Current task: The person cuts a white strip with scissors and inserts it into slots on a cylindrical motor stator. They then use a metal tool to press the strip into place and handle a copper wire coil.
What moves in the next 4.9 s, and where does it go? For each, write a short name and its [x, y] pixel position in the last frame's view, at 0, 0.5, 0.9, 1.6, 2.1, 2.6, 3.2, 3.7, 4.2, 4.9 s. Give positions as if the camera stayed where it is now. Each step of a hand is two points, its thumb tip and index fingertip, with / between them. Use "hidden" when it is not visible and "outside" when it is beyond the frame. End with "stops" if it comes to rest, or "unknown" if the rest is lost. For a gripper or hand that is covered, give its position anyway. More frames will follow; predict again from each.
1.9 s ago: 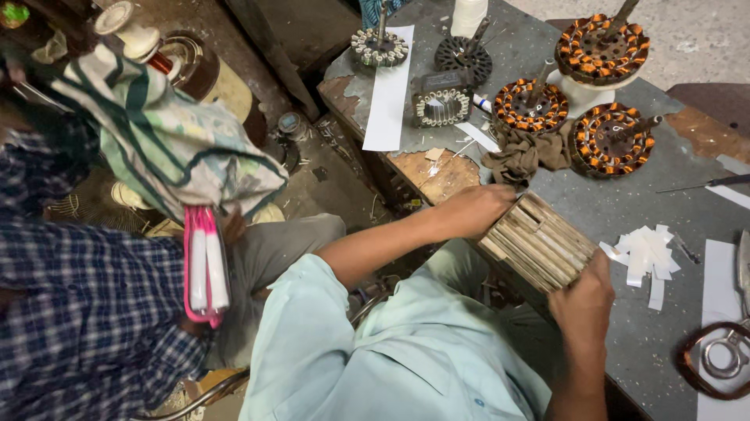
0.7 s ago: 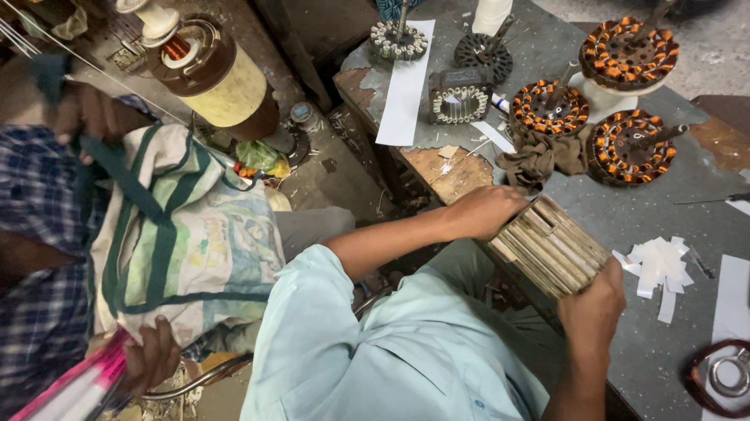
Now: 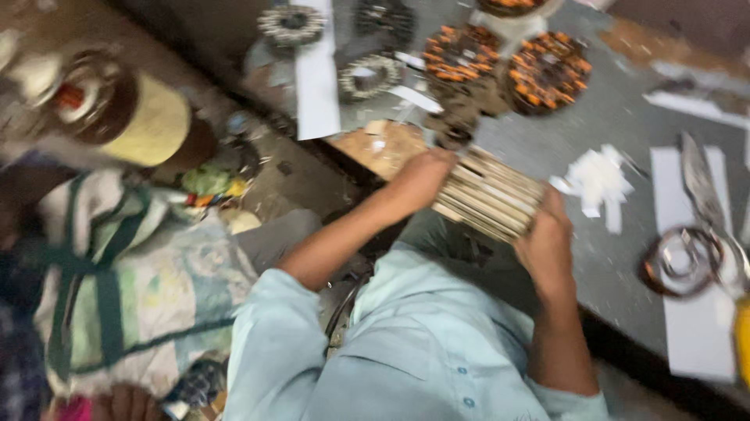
ribbed cylindrical motor stator: [490, 195] [460, 200] [411, 195] [426, 202] [431, 204] [432, 202] [411, 201] [414, 204] [413, 202] [407, 199]
left hand: [438, 175]/[447, 167] [432, 193]/[444, 176] [354, 165]/[358, 155] [363, 189]/[370, 179] [380, 159]/[388, 163] [386, 171]/[383, 158] [355, 181]/[361, 163] [360, 176]/[361, 181] [348, 172]/[360, 175] [352, 171]/[359, 170]
right hand: [508, 214]/[511, 192] [492, 215]/[510, 199] [488, 225]/[496, 215] [492, 250]/[492, 232] [490, 255]/[484, 233] [489, 252]/[484, 242] [487, 237]/[485, 238] [488, 250]/[483, 238] [496, 226]/[498, 226] [483, 230]/[485, 227]

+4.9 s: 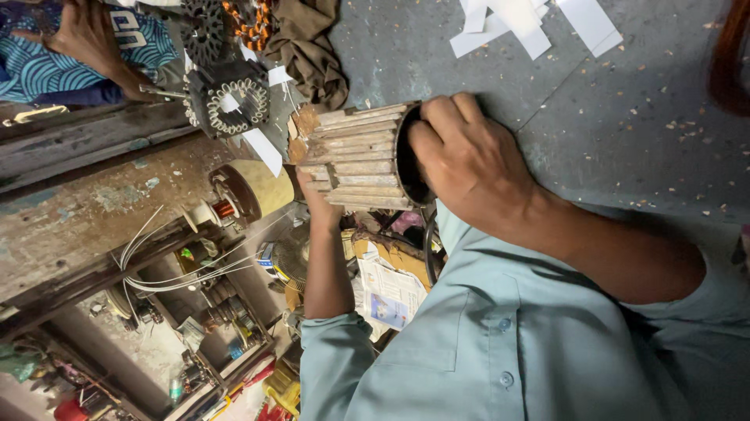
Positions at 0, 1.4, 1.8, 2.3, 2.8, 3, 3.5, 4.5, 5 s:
ribbed cylindrical motor stator: [361, 157] [355, 160] [357, 162] [363, 162] [377, 149] [385, 139] [395, 129] [396, 130] [363, 148]
left hand: [321, 154]/[330, 141] [327, 176]/[307, 149] [324, 179]/[316, 154] [300, 149]/[318, 130] [346, 122]/[359, 104] [356, 116]/[365, 96] [377, 136]/[366, 115] [359, 135]/[364, 107] [315, 157]/[326, 135]
right hand: [427, 152]/[429, 145] [416, 150]/[419, 137] [415, 149]/[421, 136] [425, 152]/[428, 140] [427, 154]/[420, 135] [432, 139]/[430, 123] [438, 127]/[432, 99] [445, 125]/[432, 93] [430, 142]/[428, 128]

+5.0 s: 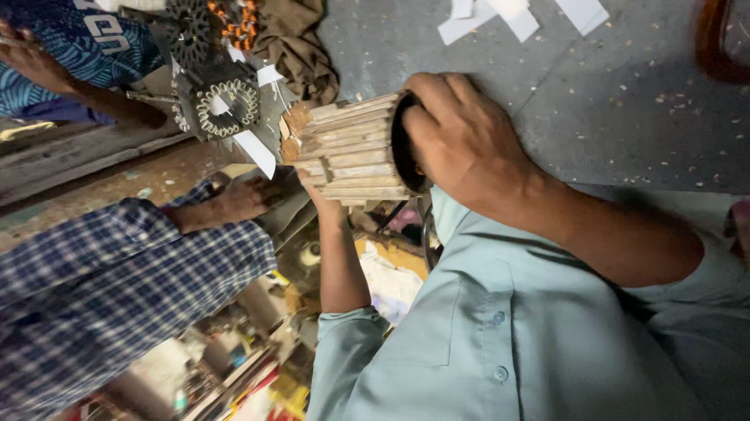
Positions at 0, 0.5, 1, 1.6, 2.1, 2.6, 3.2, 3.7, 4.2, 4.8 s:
ribbed cylindrical motor stator: [354, 147] [349, 163] [355, 154] [350, 156] [349, 163] [349, 163] [348, 165] [376, 145] [429, 109] [368, 127]
left hand: [307, 158]/[317, 136] [294, 171]/[300, 152] [314, 139]/[336, 118] [302, 144]/[321, 121] [317, 154]/[332, 132] [308, 165]/[322, 143] [317, 165]/[329, 144] [350, 136]/[356, 117] [388, 108]/[384, 96] [367, 103]/[376, 97]
right hand: [418, 137]/[416, 123] [411, 145]/[414, 127] [415, 144]/[413, 129] [414, 140]/[417, 128] [410, 151]/[414, 136] [407, 140]/[411, 124] [416, 149]/[413, 132] [426, 132]/[412, 111] outside unknown

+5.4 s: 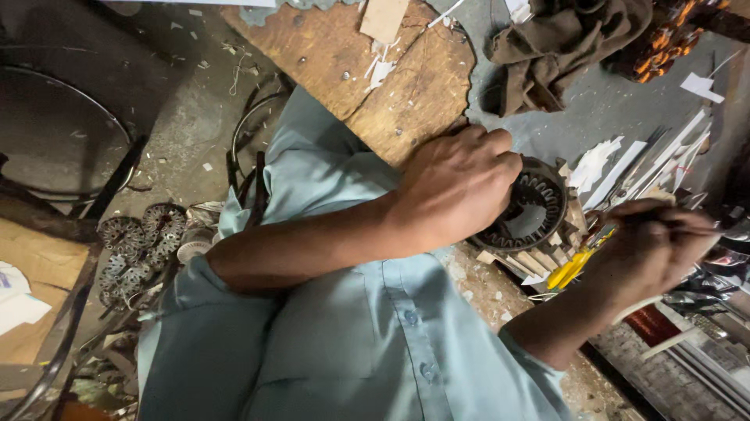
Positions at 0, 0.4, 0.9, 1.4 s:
ribbed cylindrical motor stator: [527, 213] [523, 215] [526, 213] [512, 216]
thin black-handled metal tool: [668, 225] [618, 232] [590, 223] [537, 246]
left hand: [501, 182]/[496, 178] [498, 175]/[497, 174] [493, 177]/[494, 175] [481, 181]/[481, 172]
right hand: [657, 224]/[658, 218] [570, 229]/[573, 225] [568, 246]/[588, 224] [537, 259]/[543, 251]

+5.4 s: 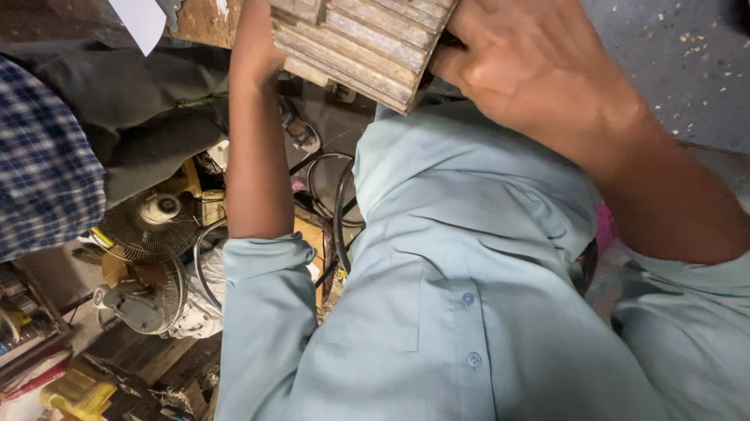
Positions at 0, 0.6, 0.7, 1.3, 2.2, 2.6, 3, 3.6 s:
ribbed cylindrical motor stator: [357, 41] [352, 34] [350, 33] [346, 32] [312, 27] [325, 23] [324, 20] [330, 14]
left hand: [310, 21]/outside [310, 16]/outside [309, 16]/outside [303, 16]/outside outside outside outside [283, 2]/outside
right hand: [442, 69]/[428, 47] [457, 61]/[457, 55] [457, 58]/[458, 50] [448, 56]/[434, 41] [435, 49]/[439, 38] [451, 36]/[451, 21] unknown

